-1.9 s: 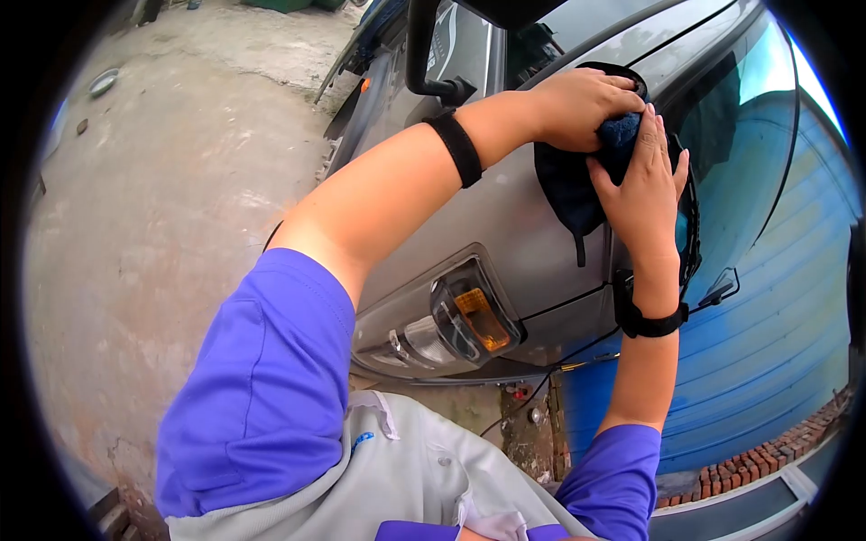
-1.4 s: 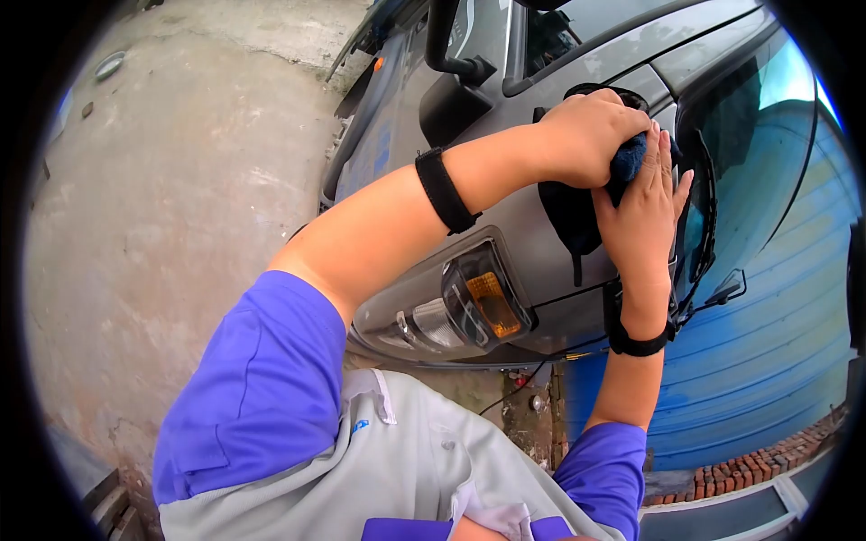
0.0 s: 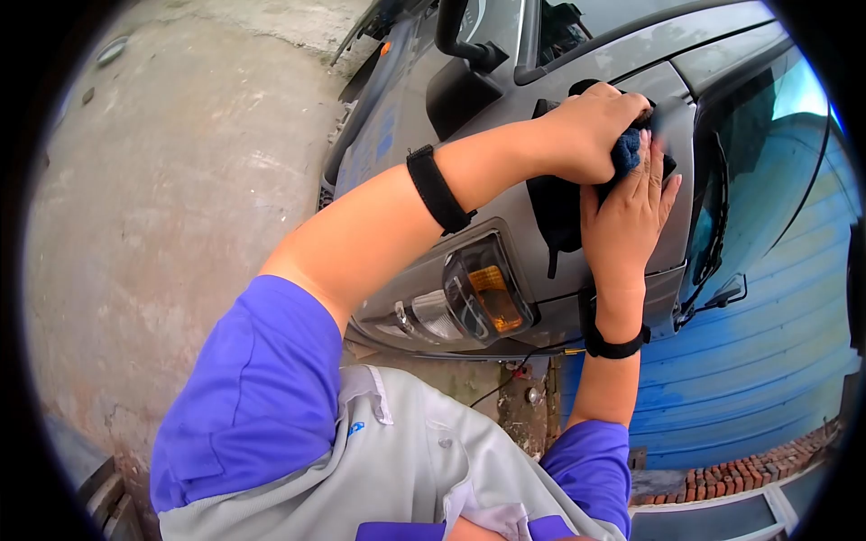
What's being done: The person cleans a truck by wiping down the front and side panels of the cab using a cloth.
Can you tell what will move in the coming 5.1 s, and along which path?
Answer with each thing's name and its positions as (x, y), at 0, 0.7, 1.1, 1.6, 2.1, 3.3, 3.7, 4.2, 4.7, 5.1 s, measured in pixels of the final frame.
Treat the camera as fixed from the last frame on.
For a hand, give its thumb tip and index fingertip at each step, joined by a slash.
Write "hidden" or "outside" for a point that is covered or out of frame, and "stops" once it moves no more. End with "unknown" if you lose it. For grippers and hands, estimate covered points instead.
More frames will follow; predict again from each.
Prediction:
navy and gray microfiber cloth: (598, 169) (576, 232) (597, 208) (620, 185) (621, 182) (614, 194) (633, 181) (614, 163) (496, 205) (541, 265)
left hand: (618, 151)/(643, 109) (591, 222)/(629, 182) (607, 192)/(646, 139) (653, 164)/(683, 122) (644, 164)/(676, 122) (641, 179)/(688, 165) (660, 155)/(704, 142) (602, 131)/(625, 85) (495, 182)/(461, 132) (549, 260)/(544, 184)
right hand: (587, 172)/(641, 137) (563, 226)/(613, 200) (586, 210)/(632, 170) (597, 194)/(663, 161) (597, 191)/(659, 155) (589, 192)/(662, 168) (606, 191)/(669, 168) (619, 167)/(666, 126) (533, 226)/(530, 195) (565, 289)/(565, 282)

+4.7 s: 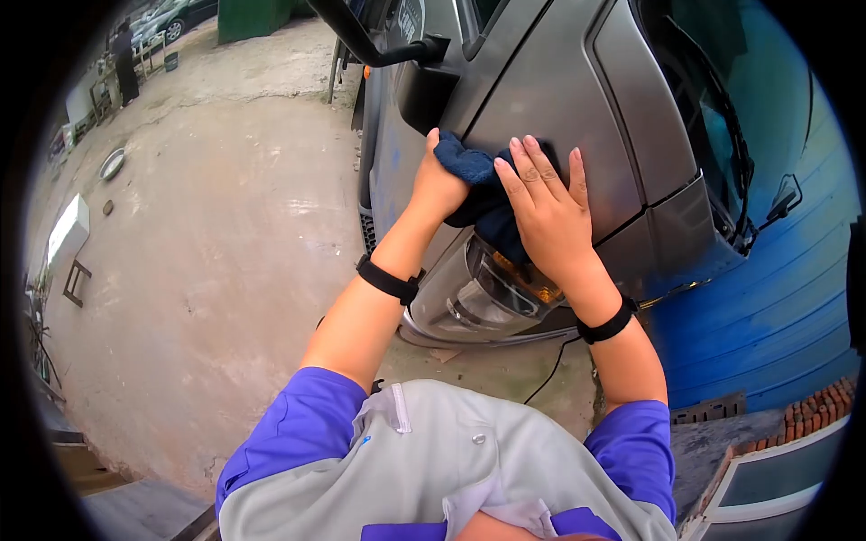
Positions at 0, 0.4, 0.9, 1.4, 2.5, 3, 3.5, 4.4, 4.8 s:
navy and gray microfiber cloth: (487, 183) (546, 227) (588, 212) (597, 238) (548, 237) (520, 168) (425, 256) (436, 243) (498, 218)
left hand: (483, 161)/(439, 127) (557, 219)/(512, 146) (582, 205)/(561, 138) (590, 255)/(604, 201) (544, 265)/(569, 224) (519, 192)/(506, 130) (430, 246)/(412, 215) (453, 226)/(458, 220) (509, 210)/(480, 173)
right hand: (521, 191)/(506, 162) (584, 244)/(579, 236) (617, 227)/(621, 209) (597, 246)/(606, 217) (547, 265)/(573, 226) (528, 185)/(526, 136) (430, 243)/(425, 235) (451, 251)/(440, 229) (519, 251)/(514, 212)

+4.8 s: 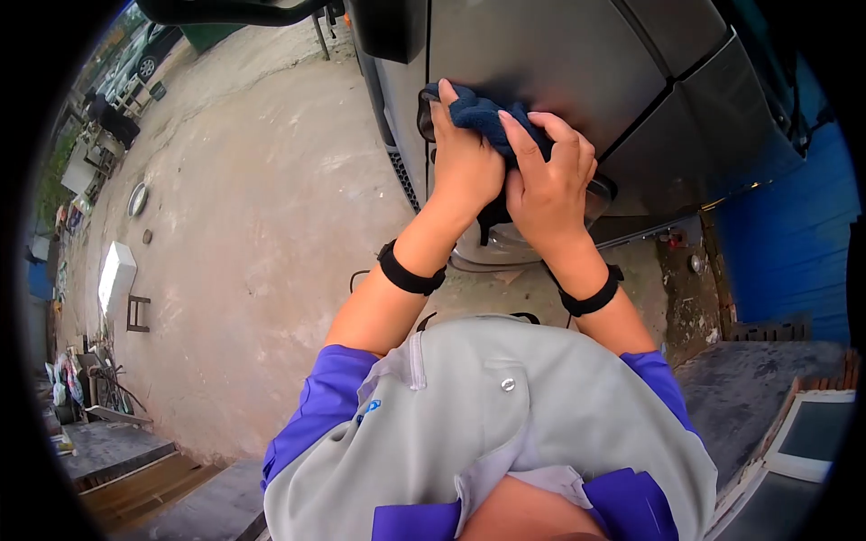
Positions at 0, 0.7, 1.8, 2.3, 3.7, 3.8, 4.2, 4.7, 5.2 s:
navy and gray microfiber cloth: (490, 128) (590, 205) (638, 184) (689, 227) (673, 244) (678, 246) (748, 167) (733, 122) (731, 167)
left hand: (502, 116)/(459, 83) (599, 216)/(609, 185) (616, 168)/(628, 133) (688, 226)/(705, 216) (642, 225)/(643, 220) (660, 226)/(659, 213) (707, 175)/(766, 152) (731, 141)/(753, 102) (734, 190)/(756, 174)
right hand: (525, 162)/(499, 117) (615, 231)/(613, 210) (650, 210)/(664, 198) (697, 249)/(707, 239) (709, 221)/(707, 199) (708, 221)/(705, 200) (725, 212)/(766, 200) (719, 153)/(744, 133) (736, 188)/(761, 174)

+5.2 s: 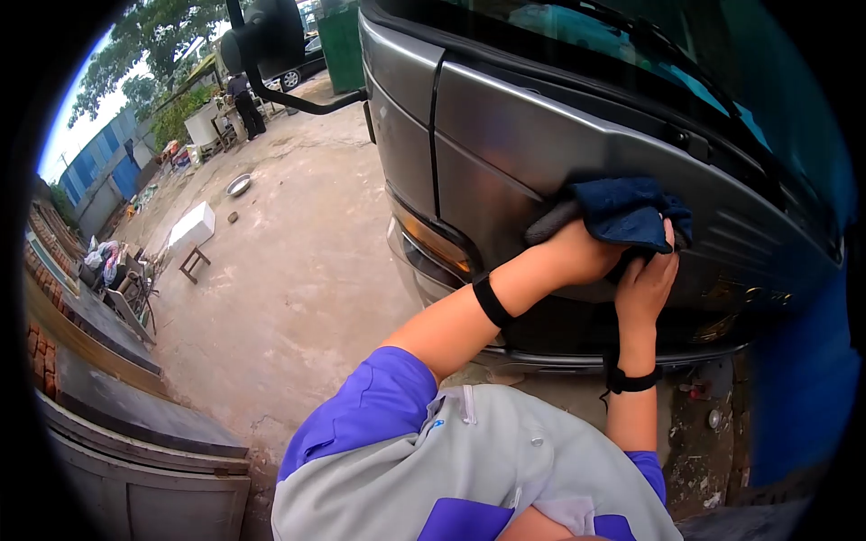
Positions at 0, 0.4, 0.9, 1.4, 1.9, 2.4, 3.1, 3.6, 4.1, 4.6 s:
navy and gray microfiber cloth: (616, 216) (496, 164) (452, 180) (453, 184) (458, 195) (461, 175) (465, 185) (463, 91) (666, 168) (777, 223)
left hand: (626, 245)/(654, 217) (503, 184)/(504, 145) (479, 205)/(471, 159) (473, 203)/(465, 166) (471, 212)/(475, 190) (491, 202)/(492, 169) (494, 219)/(495, 178) (483, 115)/(496, 85) (673, 203)/(696, 183) (786, 251)/(795, 238)
right hand: (640, 246)/(664, 217) (528, 189)/(519, 138) (483, 180)/(459, 163) (488, 180)/(460, 163) (509, 203)/(487, 178) (498, 178)/(482, 152) (503, 190)/(479, 163) (509, 119)/(493, 73) (693, 189)/(695, 158) (781, 240)/(797, 220)

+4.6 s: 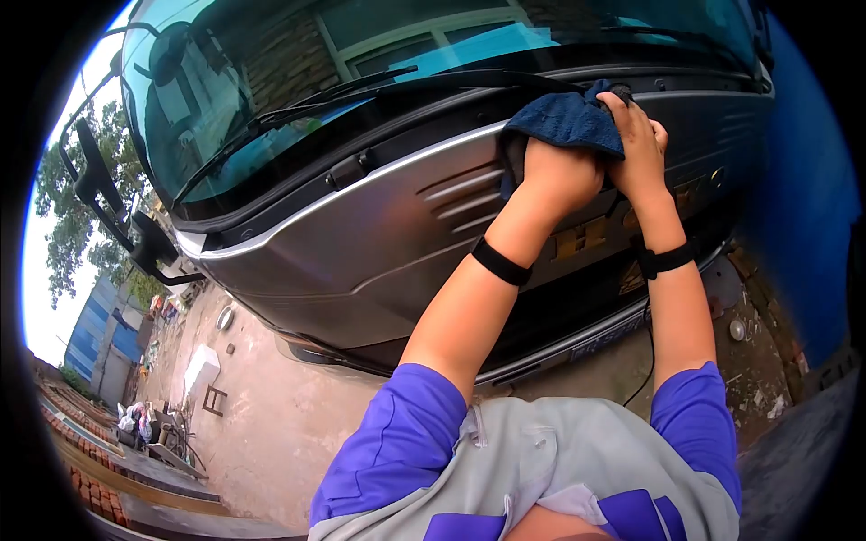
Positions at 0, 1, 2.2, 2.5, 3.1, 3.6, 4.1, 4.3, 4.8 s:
navy and gray microfiber cloth: (566, 124) (531, 154) (390, 244) (376, 253) (480, 211) (564, 179) (510, 196) (564, 183) (502, 202)
left hand: (598, 148)/(601, 120) (551, 171)/(545, 139) (418, 259)/(394, 223) (415, 265)/(381, 235) (504, 222)/(502, 191) (589, 197)/(592, 165) (530, 216)/(528, 181) (590, 207)/(590, 173) (524, 216)/(520, 191)
right hand: (606, 134)/(600, 94) (551, 140)/(538, 118) (398, 238)/(377, 222) (380, 257)/(360, 243) (502, 198)/(487, 193) (585, 173)/(583, 155) (538, 185)/(530, 177) (580, 176)/(582, 156) (525, 191)/(516, 180)

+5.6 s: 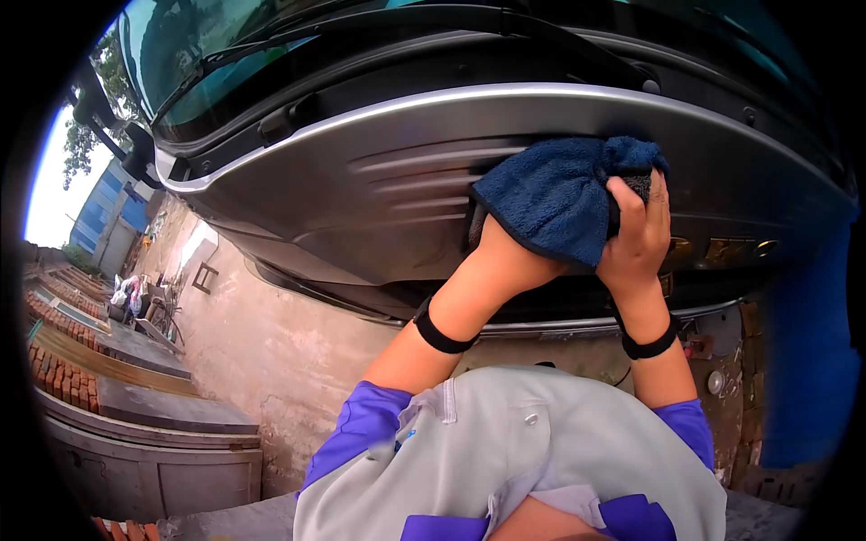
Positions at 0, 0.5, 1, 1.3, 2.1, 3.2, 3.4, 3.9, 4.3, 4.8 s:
navy and gray microfiber cloth: (568, 192) (399, 205) (436, 200) (537, 197) (371, 204) (522, 173) (443, 180) (329, 191) (438, 174) (398, 163)
left hand: (589, 230)/(604, 190) (427, 215)/(421, 180) (478, 223)/(480, 182) (569, 230)/(579, 186) (412, 216)/(404, 180) (545, 204)/(557, 152) (472, 203)/(466, 159) (369, 211)/(334, 166) (458, 228)/(454, 189) (429, 215)/(415, 163)
right hand: (577, 204)/(605, 173) (420, 206)/(404, 189) (473, 203)/(459, 184) (563, 199)/(575, 173) (389, 203)/(380, 185) (535, 194)/(599, 129) (471, 187)/(469, 124) (340, 194)/(281, 169) (519, 137)/(471, 70) (449, 112)/(436, 56)

